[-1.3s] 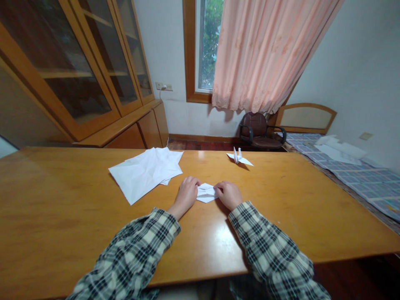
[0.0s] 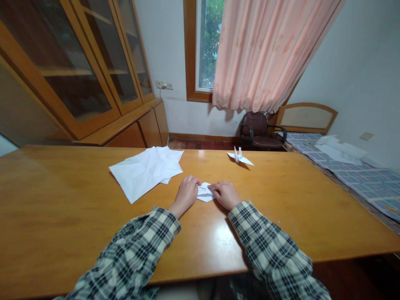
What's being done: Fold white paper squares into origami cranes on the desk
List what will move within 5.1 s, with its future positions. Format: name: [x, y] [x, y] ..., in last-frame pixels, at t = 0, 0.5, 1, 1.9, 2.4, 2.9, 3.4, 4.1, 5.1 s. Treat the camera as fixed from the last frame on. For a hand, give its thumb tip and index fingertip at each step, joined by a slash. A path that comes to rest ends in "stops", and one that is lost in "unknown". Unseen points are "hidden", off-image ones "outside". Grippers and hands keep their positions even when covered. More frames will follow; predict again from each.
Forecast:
left hand: [196, 185]/[201, 186] [205, 187]/[203, 187] [201, 192]/[203, 187] stops

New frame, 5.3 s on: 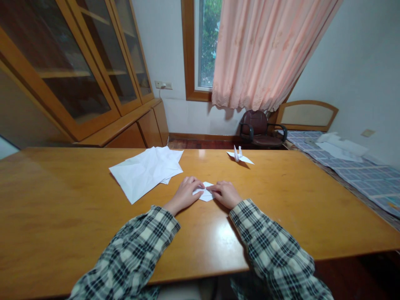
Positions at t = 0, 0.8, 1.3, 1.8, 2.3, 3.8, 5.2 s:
partly folded white origami paper: [206, 193] [207, 191] [206, 190] [207, 193] [207, 193] [206, 184] [207, 186]
left hand: [202, 192]/[204, 189] [202, 192]/[204, 187] [205, 193]/[205, 185] [206, 197]/[206, 185] [206, 197]/[206, 185] [195, 187]/[204, 183] [202, 191]/[205, 189]
right hand: [212, 192]/[207, 190] [215, 187]/[213, 184] [209, 191]/[210, 184] [209, 194]/[211, 186] [210, 187]/[212, 181] [215, 188]/[211, 187] [215, 191]/[212, 191]

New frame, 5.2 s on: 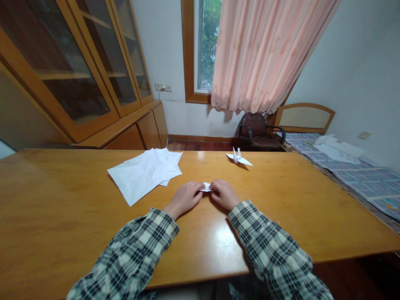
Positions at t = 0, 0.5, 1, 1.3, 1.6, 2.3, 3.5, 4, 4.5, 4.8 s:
right hand: [214, 193]/[211, 193] [215, 195]/[211, 194] [212, 198]/[211, 196] [211, 198]/[211, 198] [211, 196]/[210, 197] [212, 193]/[213, 195] [210, 193]/[214, 193] [211, 194]/[215, 193] [211, 191]/[211, 187] [209, 190]/[209, 183]

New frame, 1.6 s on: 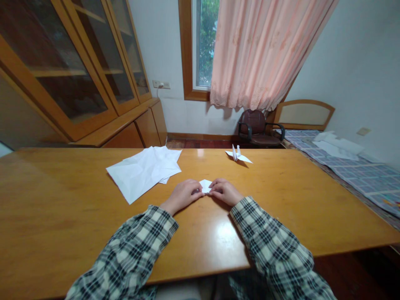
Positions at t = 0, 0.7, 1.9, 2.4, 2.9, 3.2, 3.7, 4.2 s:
left hand: [204, 195]/[201, 194] [203, 191]/[201, 192] [203, 190]/[203, 190] [200, 190]/[203, 189] [201, 190]/[202, 186] [204, 188]/[203, 181] [204, 189]/[204, 183] [204, 190]/[204, 186]
right hand: [210, 193]/[210, 195] [211, 190]/[213, 192] [210, 190]/[214, 190] [211, 191]/[214, 191] [210, 189]/[211, 185] [209, 188]/[209, 180] stops

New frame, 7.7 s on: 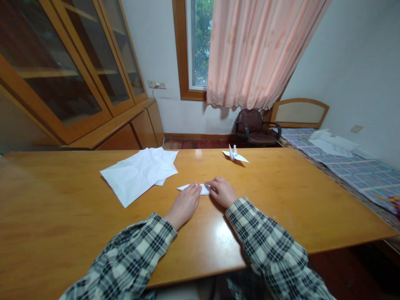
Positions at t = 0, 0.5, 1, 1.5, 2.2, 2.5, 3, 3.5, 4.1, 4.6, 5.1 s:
partly folded white origami paper: [203, 189] [204, 190] [204, 189] [204, 189] [204, 190] [204, 189] [205, 190] [205, 189] [199, 182] stops
left hand: [198, 195]/[204, 189] [201, 190]/[201, 190] [202, 190]/[203, 190] [201, 191]/[204, 189] [201, 190]/[203, 190] [200, 189]/[201, 185] [203, 192]/[201, 186] [205, 194]/[201, 186] [201, 183]/[199, 184] [203, 183]/[201, 181] [204, 185]/[202, 180]
right hand: [210, 188]/[205, 185] [208, 186]/[207, 186] [208, 186]/[207, 185] [208, 186]/[207, 185] [207, 185]/[210, 184] [211, 182]/[214, 184] [214, 180]/[215, 183] [219, 174]/[217, 176] [221, 173]/[220, 174] [208, 182]/[207, 183] [206, 183]/[208, 182]

